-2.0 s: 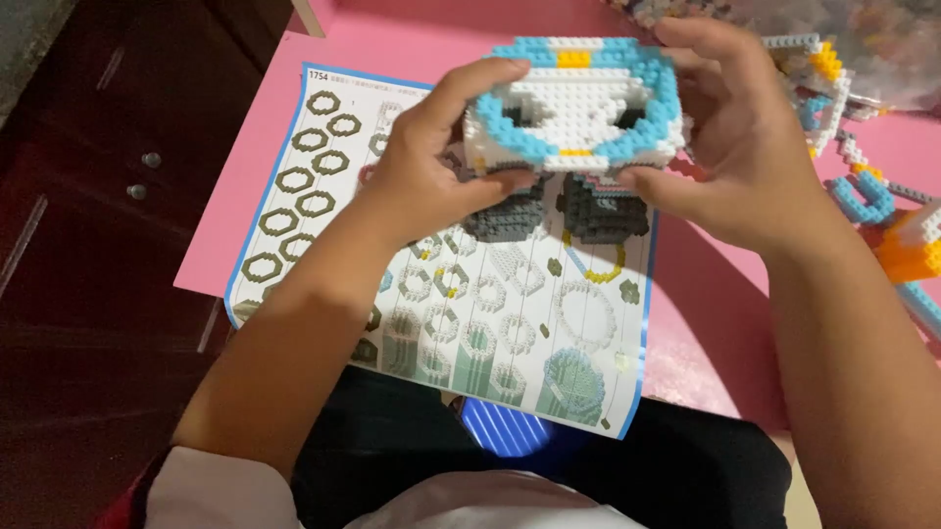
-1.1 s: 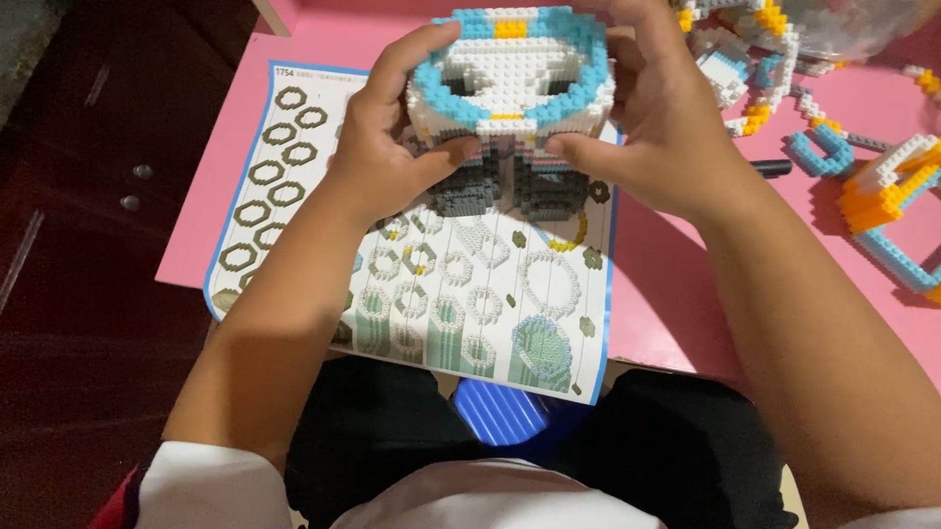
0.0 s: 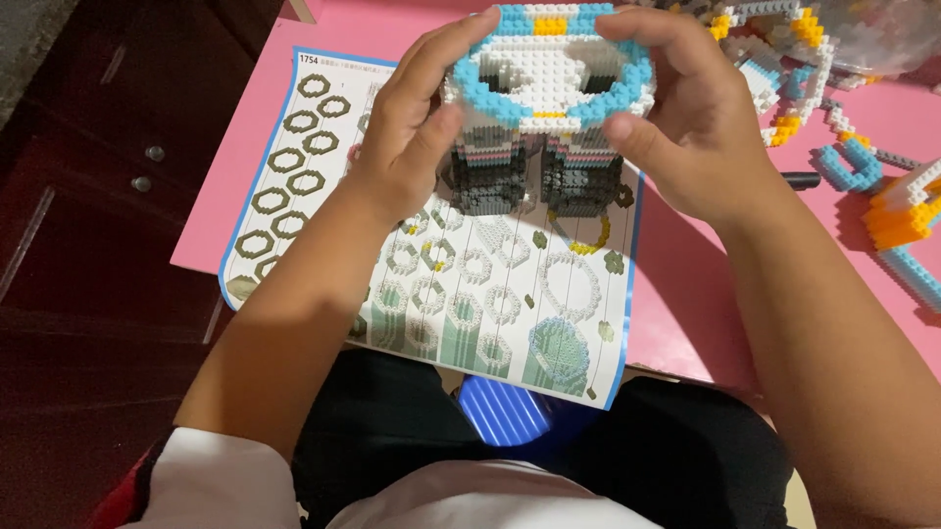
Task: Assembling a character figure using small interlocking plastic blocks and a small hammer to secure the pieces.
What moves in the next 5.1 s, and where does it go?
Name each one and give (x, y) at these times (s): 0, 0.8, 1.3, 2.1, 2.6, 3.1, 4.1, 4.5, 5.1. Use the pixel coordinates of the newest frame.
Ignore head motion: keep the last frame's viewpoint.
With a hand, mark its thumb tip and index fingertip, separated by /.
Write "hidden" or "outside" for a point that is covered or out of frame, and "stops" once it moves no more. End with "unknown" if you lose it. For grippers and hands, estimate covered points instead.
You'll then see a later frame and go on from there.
left hand: (451, 107)/(486, 23) (475, 115)/(485, 21) (459, 93)/(490, 33) (456, 91)/(486, 25) (460, 92)/(486, 29) (461, 95)/(487, 29) (455, 90)/(485, 21) (456, 90)/(486, 26) (441, 64)/(489, 15)
right hand: (614, 117)/(608, 31) (621, 94)/(601, 26) (667, 99)/outside (612, 119)/(624, 15) (606, 124)/(619, 13) (645, 72)/(616, 51) (632, 73)/(615, 60) stops

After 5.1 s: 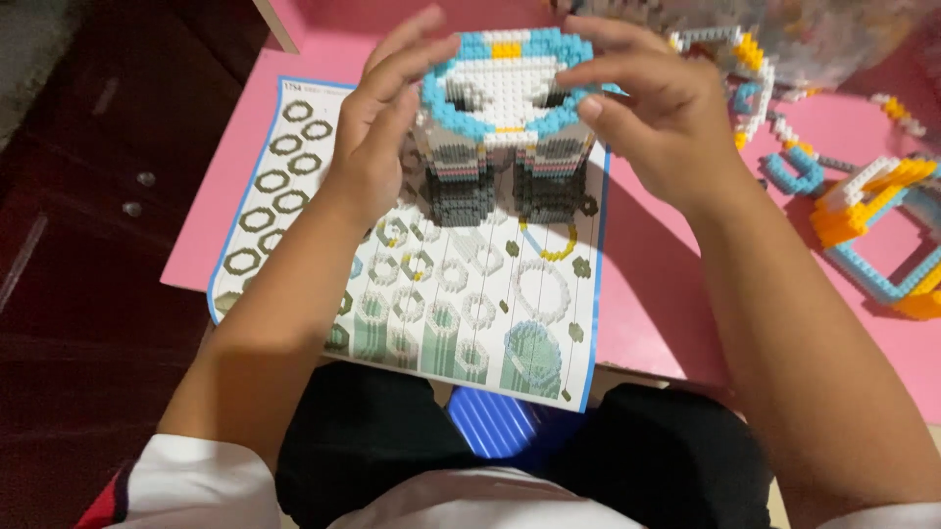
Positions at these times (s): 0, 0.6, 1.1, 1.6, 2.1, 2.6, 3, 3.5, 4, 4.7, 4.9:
block figure legs with blue and white oval top: (507, 125) (518, 123) (520, 118) (509, 111) (513, 121) (510, 125) (491, 136) (496, 123) (521, 97) (517, 89) (515, 91)
left hand: (412, 91)/(454, 47) (577, 91)/outside (573, 105)/outside outside (556, 75)/outside outside (414, 217)/(455, 66) (545, 207)/(451, 131) (537, 164)/(543, 85) (546, 131)/(570, 107) (548, 128)/(571, 108)
right hand: (580, 98)/(564, 82) (584, 71)/(558, 20) (580, 67)/(554, 32) (608, 65)/outside (569, 74)/(535, 12) (576, 73)/(546, 10) (544, 158)/(539, 56) (585, 133)/(541, 70) (579, 125)/(560, 92) (573, 135)/(596, 112) (574, 133)/(595, 116)

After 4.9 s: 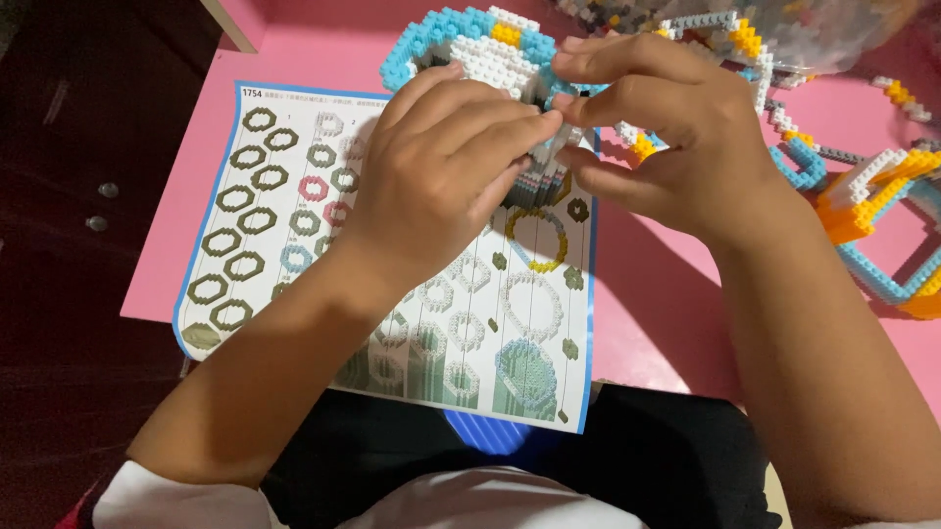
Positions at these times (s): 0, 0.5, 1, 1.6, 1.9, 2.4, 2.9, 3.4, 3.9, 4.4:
block figure legs with blue and white oval top: (488, 100) (485, 103) (490, 139) (502, 114) (487, 113) (480, 108) (478, 111) (479, 112) (478, 124) (467, 129)
left hand: (526, 139)/(550, 121) (442, 176)/(437, 39) (439, 165)/(415, 33) (472, 174)/(443, 103) (461, 165)/(458, 133) (467, 148)/(459, 135) (445, 147)/(432, 129) (451, 174)/(435, 100) (417, 130)/(396, 38) (403, 109)/(387, 25)
right hand: (555, 144)/(577, 127) (602, 144)/(572, 131) (570, 117)/(598, 16) (576, 170)/(555, 61) (540, 196)/(506, 108) (497, 181)/(482, 139) (467, 153)/(462, 130) (484, 175)/(472, 118) (546, 217)/outside (512, 246)/(559, 10)

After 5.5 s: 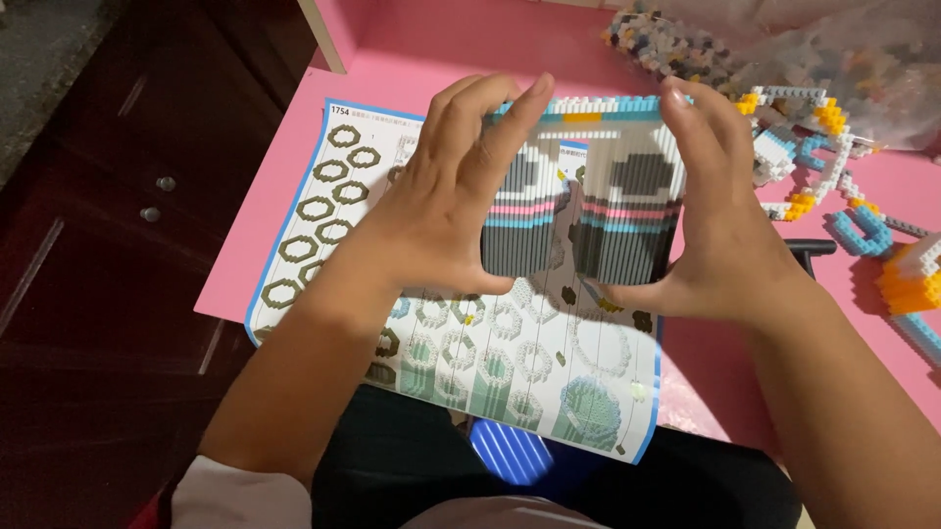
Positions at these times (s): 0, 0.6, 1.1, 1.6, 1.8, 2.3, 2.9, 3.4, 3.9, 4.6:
block figure legs with blue and white oval top: (581, 187) (590, 178) (589, 185) (592, 180) (589, 180) (566, 181) (543, 185) (522, 142) stops
small black hammer: (806, 262) (806, 262) (806, 262) (806, 262) (806, 262) (806, 262) (806, 262) (808, 325) (735, 281) (524, 155)
left hand: (525, 282)/(537, 95) (529, 249)/(538, 97) (549, 246)/(573, 143) (550, 247)/(569, 134) (572, 262)/(575, 117) (579, 257)/(571, 158) (510, 249)/(489, 61) (491, 226)/(451, 62) (542, 234)/(480, 59) (541, 243)/(479, 65)
right hand: (594, 282)/(665, 100) (585, 261)/(734, 78) (590, 264)/(706, 112) (586, 268)/(679, 136) (570, 262)/(704, 136) (592, 328)/(627, 193) (805, 339)/(859, 355) (858, 339)/(870, 343) (850, 264)/(822, 256) (723, 265)/(743, 282)

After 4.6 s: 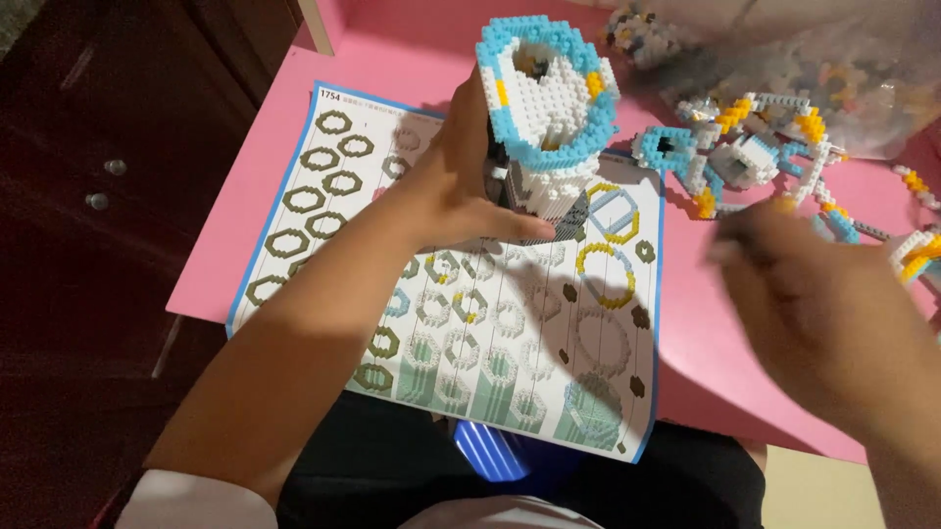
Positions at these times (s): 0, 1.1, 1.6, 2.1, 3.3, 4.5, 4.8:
block figure legs with blue and white oval top: (548, 125) (548, 126) (549, 123) (550, 122) (494, 48) (561, 17) (555, 12)
small black hammer: (703, 132) hidden hidden hidden (921, 49) (812, 52) outside
left hand: (559, 236)/(503, 49) (558, 233)/(511, 49) (558, 235)/(500, 49) (563, 235)/(497, 53) (443, 98)/(371, 21) (559, 112)/(526, 42) (564, 107)/(519, 56)
right hand: (744, 260)/(759, 277) (782, 254)/(777, 315) (774, 269)/(763, 315) (775, 276)/(759, 328) (781, 142)/(765, 207) (712, 151)/(691, 189) (774, 50)/(734, 90)

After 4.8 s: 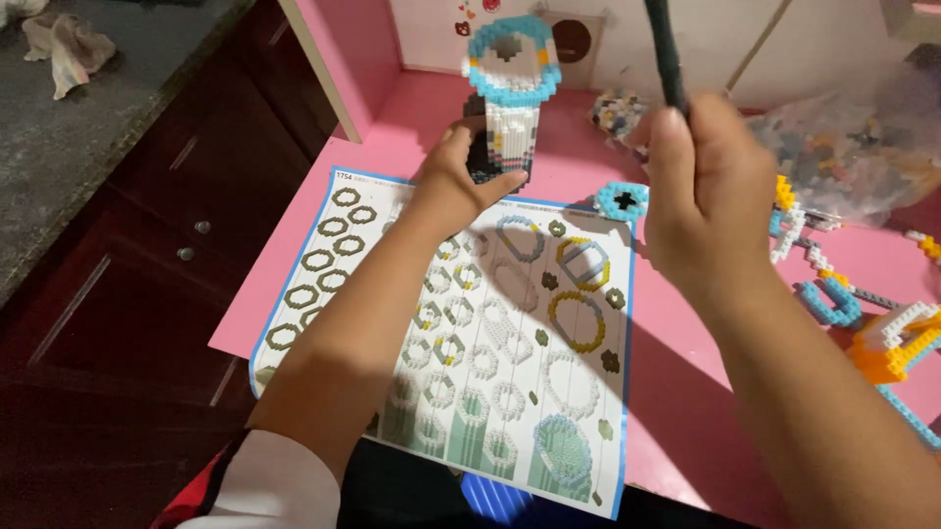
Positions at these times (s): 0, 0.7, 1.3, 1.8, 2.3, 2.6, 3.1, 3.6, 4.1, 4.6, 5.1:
block figure legs with blue and white oval top: (510, 100) (512, 101) (512, 99) (513, 100) (513, 91) (505, 90) (484, 93) (519, 124) (525, 108) stops
small black hammer: (665, 51) (563, 91) (617, 72) (594, 81) (665, 58) (670, 59) (661, 62) (648, 66) (631, 69) (601, 72) (751, 39)
left hand: (523, 175)/(488, 135) (523, 171)/(494, 140) (521, 170)/(488, 140) (521, 170)/(493, 150) (543, 170)/(481, 114) (489, 151)/(453, 97) (445, 107)/(441, 103) (474, 129)/(468, 96) (496, 144)/(473, 104) (499, 146)/(439, 63) (487, 138)/(492, 112)
right hand: (658, 127)/(634, 159) (600, 150)/(616, 199) (604, 153)/(617, 210) (613, 154)/(620, 209) (655, 121)/(650, 188) (672, 118)/(666, 179) (663, 130)/(660, 188) (650, 143)/(647, 201) (643, 133)/(646, 204) (632, 124)/(631, 195) (767, 48)/(749, 142)

